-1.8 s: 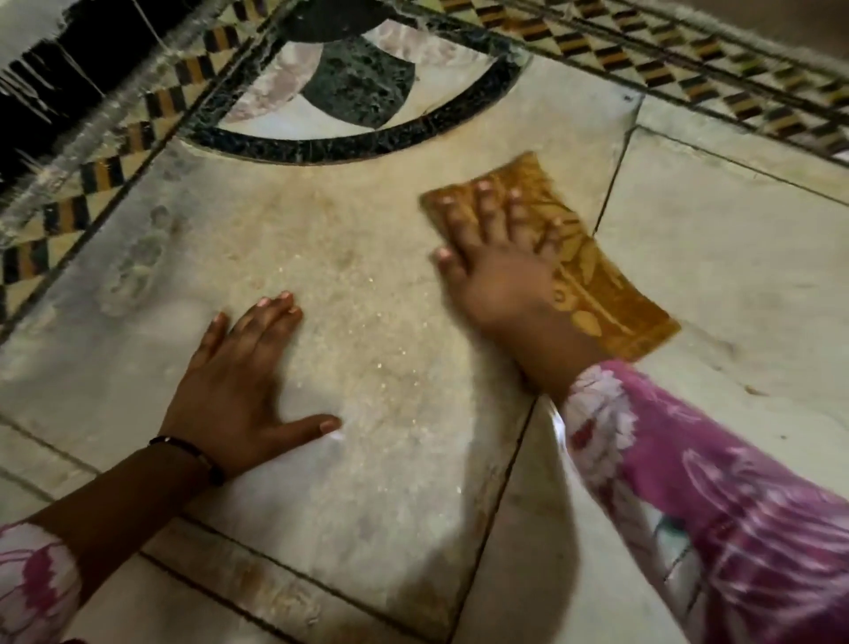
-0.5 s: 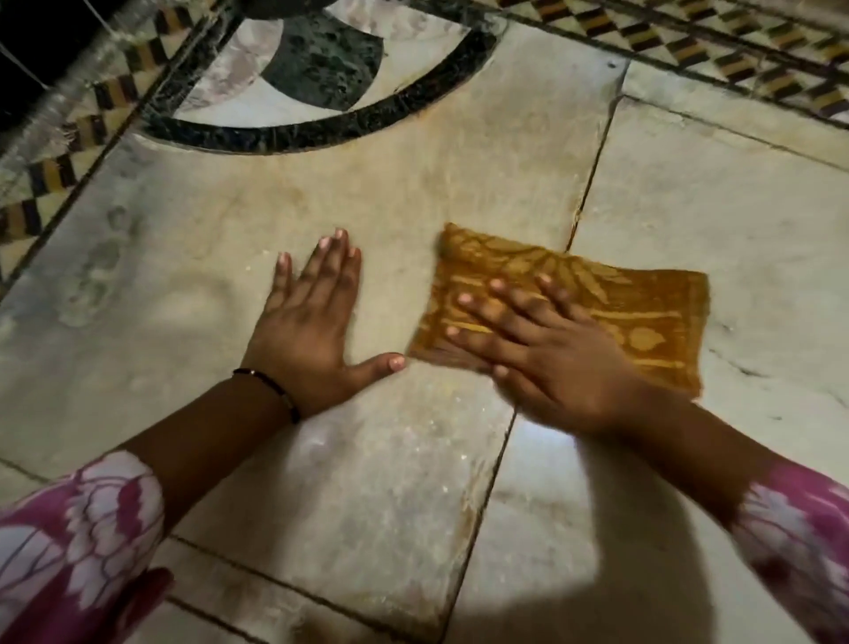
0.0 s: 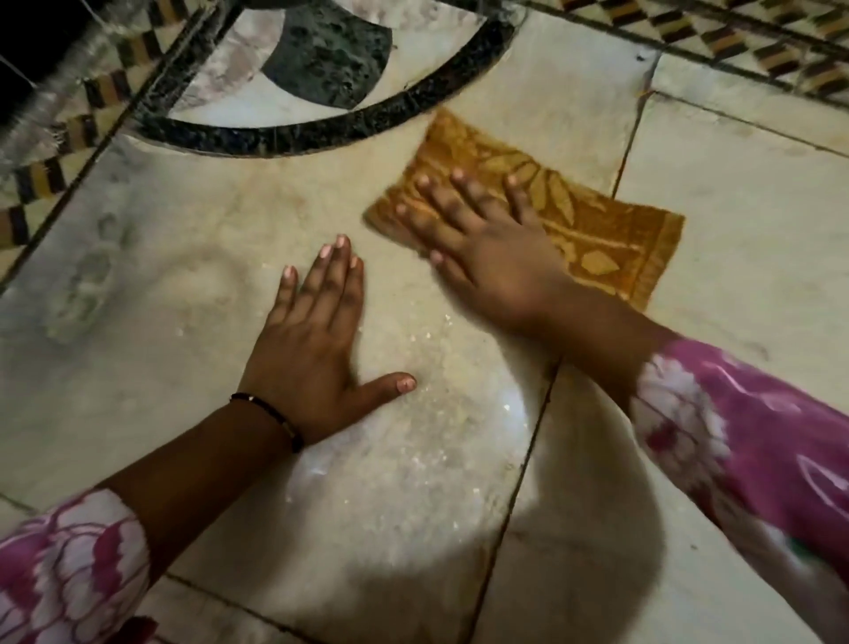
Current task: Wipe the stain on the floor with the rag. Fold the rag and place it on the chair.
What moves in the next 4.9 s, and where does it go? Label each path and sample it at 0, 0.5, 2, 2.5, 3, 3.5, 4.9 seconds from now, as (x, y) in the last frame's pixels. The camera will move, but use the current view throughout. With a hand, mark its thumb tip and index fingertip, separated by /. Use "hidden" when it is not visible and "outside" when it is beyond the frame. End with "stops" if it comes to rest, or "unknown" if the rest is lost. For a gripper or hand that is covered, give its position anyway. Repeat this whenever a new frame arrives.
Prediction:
mustard yellow patterned rag: (537, 212) (536, 178) (804, 433) (783, 441) outside hidden hidden
left hand: (416, 368)/(357, 258) (419, 369)/(360, 259) (500, 456)/(474, 341) (481, 497)/(466, 389) (537, 503)/(465, 378) unknown
right hand: (435, 248)/(409, 197) (410, 190)/(414, 134) (634, 411)/(651, 333) (705, 467)/(727, 377) outside/(847, 424) unknown

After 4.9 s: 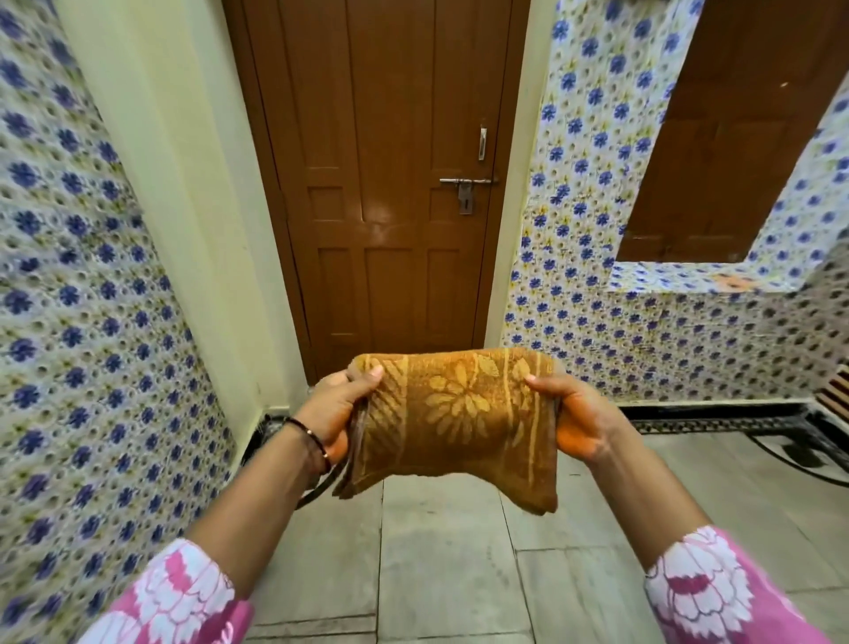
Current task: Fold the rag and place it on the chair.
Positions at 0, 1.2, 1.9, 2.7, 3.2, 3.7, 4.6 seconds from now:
mustard yellow patterned rag: (454, 418) (412, 382) (413, 402) (381, 435) (367, 441) (421, 446) (388, 431)
left hand: (385, 373)/(390, 379) (265, 310)/(286, 328) (399, 362)/(386, 342) (364, 356)/(369, 341) (350, 329)/(354, 323) (350, 372)/(345, 352) (369, 368)/(382, 355)
right hand: (522, 382)/(508, 370) (528, 313)/(527, 316) (437, 373)/(434, 352) (409, 389)/(418, 365) (346, 482)/(373, 365) (496, 350)/(473, 362) (433, 391)/(416, 359)

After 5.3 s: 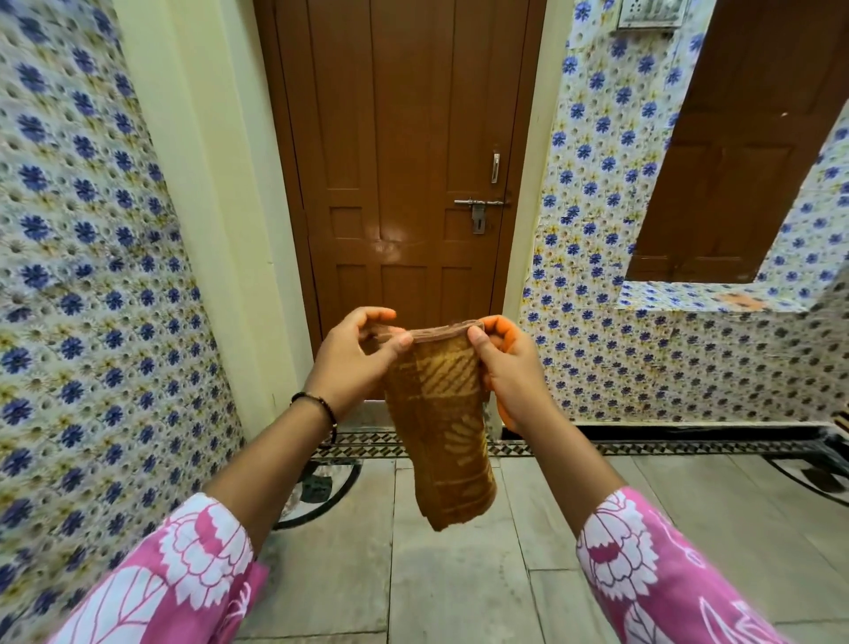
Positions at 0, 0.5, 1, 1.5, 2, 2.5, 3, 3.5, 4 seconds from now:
mustard yellow patterned rag: (443, 418) (450, 397) (450, 404) (459, 389) (456, 362) (437, 363) (447, 412) (635, 506) outside
left hand: (410, 333)/(396, 311) (451, 367)/(448, 350) (453, 352)/(443, 331) (421, 376)/(446, 371) (427, 334)/(439, 327) (415, 317)/(430, 345) (442, 417)/(434, 389) (637, 526)/(624, 483) outside
right hand: (471, 326)/(466, 334) (505, 275)/(506, 282) (472, 368)/(466, 364) (490, 368)/(484, 347) (496, 333)/(476, 335) (445, 377)/(448, 366) (474, 400)/(474, 394) (685, 557)/(682, 492) outside

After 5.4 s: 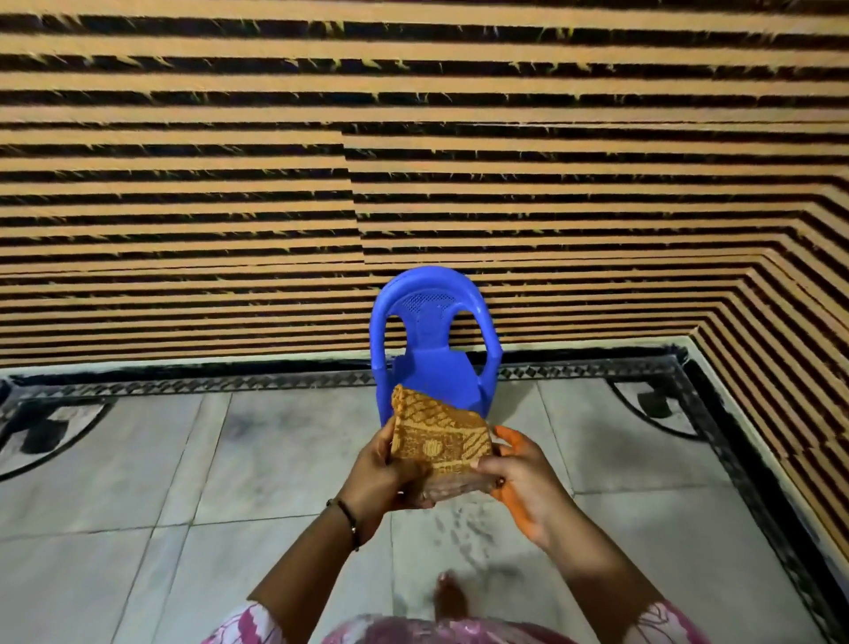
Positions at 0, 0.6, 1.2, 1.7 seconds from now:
mustard yellow patterned rag: (440, 442) (455, 332) (441, 362) (432, 387)
left hand: (431, 471)/(425, 419) (453, 335)/(445, 324) (429, 366)/(435, 368) (431, 407)/(417, 393)
right hand: (470, 469)/(475, 432) (478, 352)/(478, 339) (449, 356)/(447, 353) (450, 411)/(442, 397)

